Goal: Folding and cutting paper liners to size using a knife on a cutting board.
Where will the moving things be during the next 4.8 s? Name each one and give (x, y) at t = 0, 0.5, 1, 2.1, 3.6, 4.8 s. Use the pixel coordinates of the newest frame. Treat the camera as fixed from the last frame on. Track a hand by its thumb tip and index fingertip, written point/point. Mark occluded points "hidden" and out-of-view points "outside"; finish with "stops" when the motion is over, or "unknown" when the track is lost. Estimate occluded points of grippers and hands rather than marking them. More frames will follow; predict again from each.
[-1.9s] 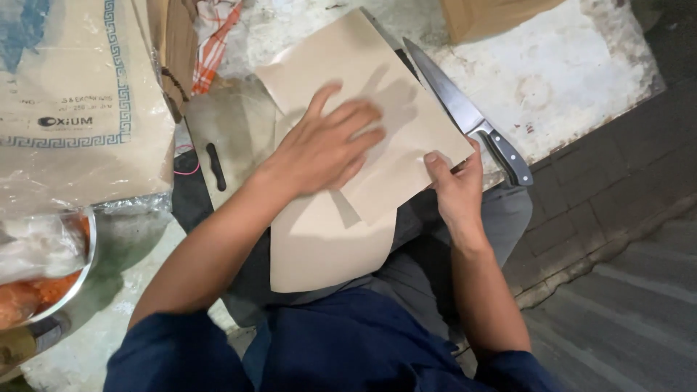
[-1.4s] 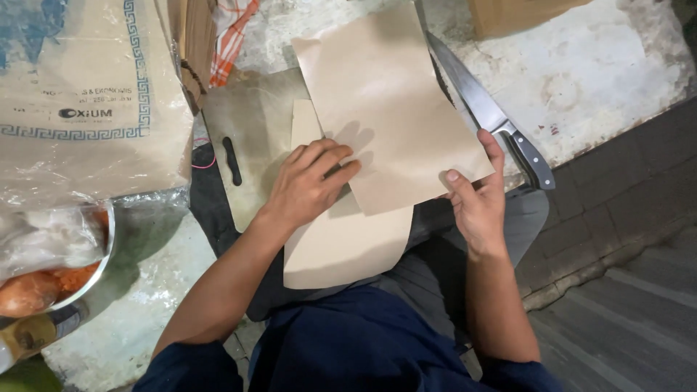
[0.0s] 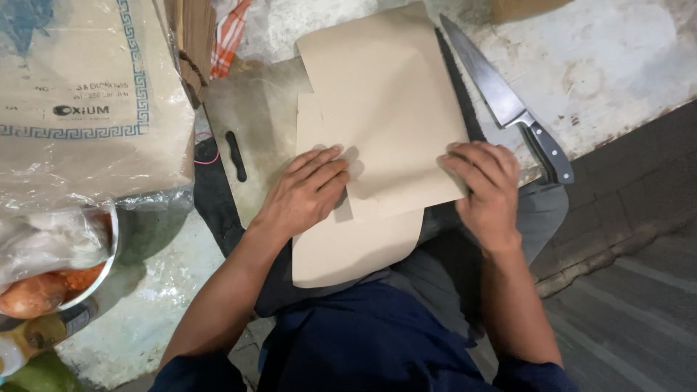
brown paper liner sheet: (387, 111) (378, 103) (378, 98) (383, 97) (378, 100) (381, 106)
left hand: (346, 181)/(350, 178) (334, 162)/(320, 172) (334, 155)/(337, 120) (347, 152)/(334, 125) (349, 146)/(338, 115) (348, 176)/(340, 121)
right hand: (456, 165)/(442, 159) (450, 151)/(464, 142) (435, 122)/(466, 108) (437, 120)/(454, 117) (437, 113)/(446, 114) (415, 164)/(449, 137)

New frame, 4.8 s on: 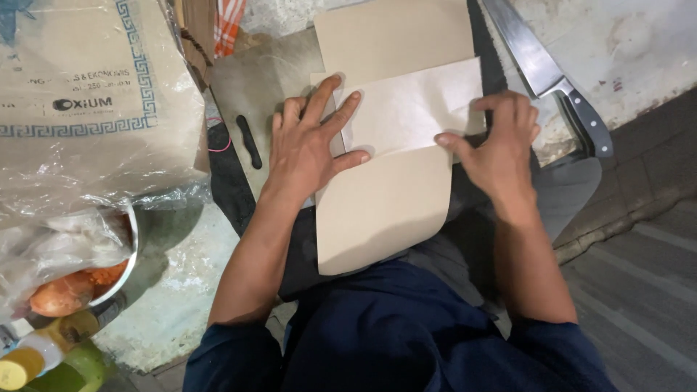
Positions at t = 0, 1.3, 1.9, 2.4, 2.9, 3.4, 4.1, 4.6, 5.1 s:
chef's knife with black handle: (548, 72) (548, 72) (548, 72) (543, 72) (505, 210) (448, 225) (437, 198) (448, 189) (450, 208)
brown paper liner sheet: (403, 78) (368, 83) (362, 79) (348, 95) (358, 103) (385, 132) (378, 111) (382, 107) (392, 130)
left hand: (368, 158)/(358, 97) (389, 172)/(341, 135) (388, 171)/(345, 132) (381, 166)/(386, 112) (376, 140)/(376, 149) (421, 212)/(409, 174) (452, 165)/(440, 95) (452, 168)/(443, 96) (452, 155)/(445, 88)
right hand: (440, 141)/(478, 110) (397, 186)/(383, 156) (495, 102)/(519, 59) (572, 123)/(589, 95) (532, 266)/(522, 241) (475, 282)/(466, 258) (439, 237)/(426, 241) (451, 231)/(439, 237) (450, 257)/(436, 262)

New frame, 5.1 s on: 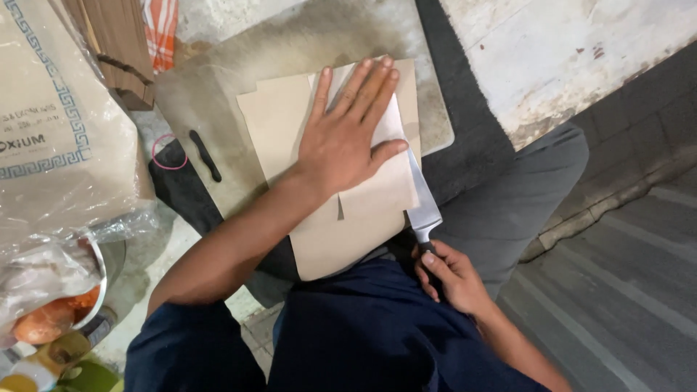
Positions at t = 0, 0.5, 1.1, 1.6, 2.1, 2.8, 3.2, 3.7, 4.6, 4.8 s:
chef's knife with black handle: (423, 205) (424, 178) (504, 154) (495, 70) (485, 56) (492, 63) stops
brown paper liner sheet: (329, 142) (332, 133) (333, 146) (332, 188) (23, 100) outside outside outside hidden hidden
brown paper liner sheet: (348, 234) (348, 234) (348, 234) (348, 234) (348, 234) (351, 175) (352, 169) (351, 173) (353, 154) (356, 167)
left hand: (411, 154)/(399, 82) (408, 146)/(397, 75) (404, 152)/(392, 82) (352, 103)/(369, 84) (97, 72)/(108, 53) (315, 201)/(310, 127) (315, 236)/(327, 209) (341, 253)/(339, 205) (308, 237)/(329, 200) (305, 214)/(313, 199)
right hand: (425, 256)/(413, 260) (422, 229)/(411, 236) (488, 219)/(486, 209) (528, 136)/(548, 100) (519, 121)/(540, 86) (402, 228)/(401, 181) (402, 210)/(391, 184) (391, 227)/(380, 181) (396, 199)/(389, 180) (409, 203)/(405, 182)

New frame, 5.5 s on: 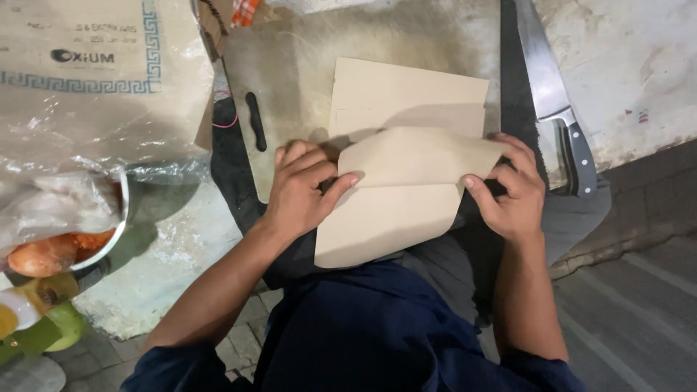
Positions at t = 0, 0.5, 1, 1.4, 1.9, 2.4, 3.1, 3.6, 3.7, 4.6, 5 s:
brown paper liner sheet: (414, 150) (415, 149) (412, 147) (411, 145) (413, 144) (413, 145) (414, 143) (415, 141) (414, 142) (396, 113) (397, 115)
left hand: (356, 175)/(331, 186) (353, 161)/(334, 174) (352, 151)/(333, 169) (353, 148)/(333, 170) (354, 139)/(380, 118) (384, 153)/(378, 116) (384, 155)/(401, 125) (396, 174)/(399, 127) (397, 173)/(399, 127) (388, 161)/(367, 119) (386, 162)/(367, 120)
right hand: (469, 173)/(480, 177) (467, 168)/(484, 176) (468, 164)/(482, 175) (469, 164)/(481, 177) (469, 163)/(482, 179) (470, 161)/(482, 180) (470, 155)/(487, 178) (400, 170)/(432, 159) (399, 166)/(433, 154) (450, 165)/(489, 151) (481, 110)/(520, 106)

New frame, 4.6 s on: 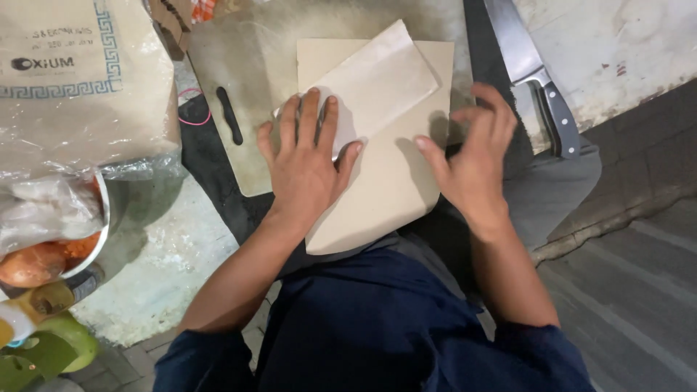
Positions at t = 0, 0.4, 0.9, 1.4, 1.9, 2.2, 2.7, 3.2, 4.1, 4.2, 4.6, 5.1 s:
chef's knife with black handle: (527, 61) (527, 61) (527, 61) (527, 61) (527, 61) (527, 61) (527, 101) (486, 214) (439, 187) stops
brown paper liner sheet: (365, 93) (365, 94) (380, 79) (381, 85) (382, 84) (364, 75) (360, 78) (356, 64) (384, 84) (386, 83) (388, 84) (394, 86)
left hand: (359, 140)/(333, 100) (357, 142)/(333, 101) (362, 127)/(356, 85) (397, 93)/(422, 66) (398, 89)/(423, 63) (402, 79)/(388, 23) (368, 144)/(360, 136) (374, 114)/(382, 120) (431, 120)/(420, 57) (434, 121)/(427, 57) (434, 124)/(429, 59) (434, 138)/(440, 74)
right hand: (420, 136)/(459, 118) (448, 79)/(485, 69) (404, 142)/(407, 106) (390, 154)/(390, 128) (370, 211)/(369, 187) (517, 147)/(559, 113) (530, 153)/(536, 137) (509, 263)/(506, 236) (445, 244)/(442, 228) (440, 235)/(438, 226) (439, 232)/(431, 228) (436, 237)/(431, 228)

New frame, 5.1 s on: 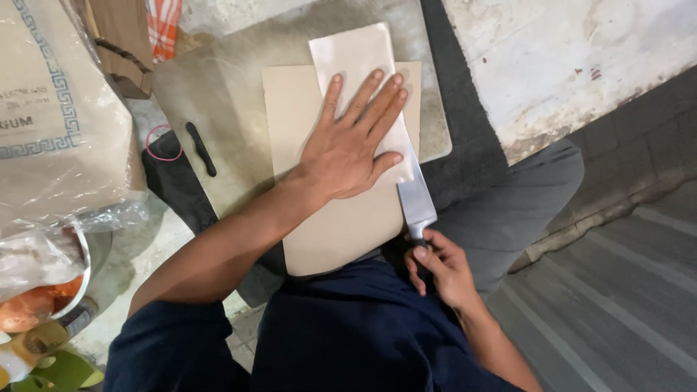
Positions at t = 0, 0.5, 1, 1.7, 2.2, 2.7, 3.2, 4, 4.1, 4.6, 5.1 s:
chef's knife with black handle: (416, 200) (418, 221) (417, 215) (460, 205) (452, 218) (456, 232) (432, 219) (461, 194) (473, 195) (473, 123) (480, 80)
brown paper liner sheet: (362, 109) (371, 143) (376, 143) (373, 148) (373, 143) (369, 146) (375, 150) (361, 163) (365, 167) (365, 152) (356, 159)
left hand: (406, 159)/(407, 94) (409, 153)/(408, 86) (409, 154)/(408, 88) (404, 187)/(403, 100) (391, 173)/(406, 119) (380, 153)/(404, 121) (384, 169)/(410, 147) (400, 153)/(413, 101) (400, 164)/(406, 105) (361, 201)/(373, 165) (336, 162)/(345, 135)
right hand: (418, 254)/(414, 244) (416, 269)/(405, 262) (406, 249)/(400, 248) (445, 258)/(439, 251) (449, 268)/(439, 263) (459, 285)/(448, 279) (437, 271)/(425, 266) (440, 247)/(434, 236) (446, 245)/(443, 229) (488, 186)/(507, 150) (491, 138)/(511, 103)

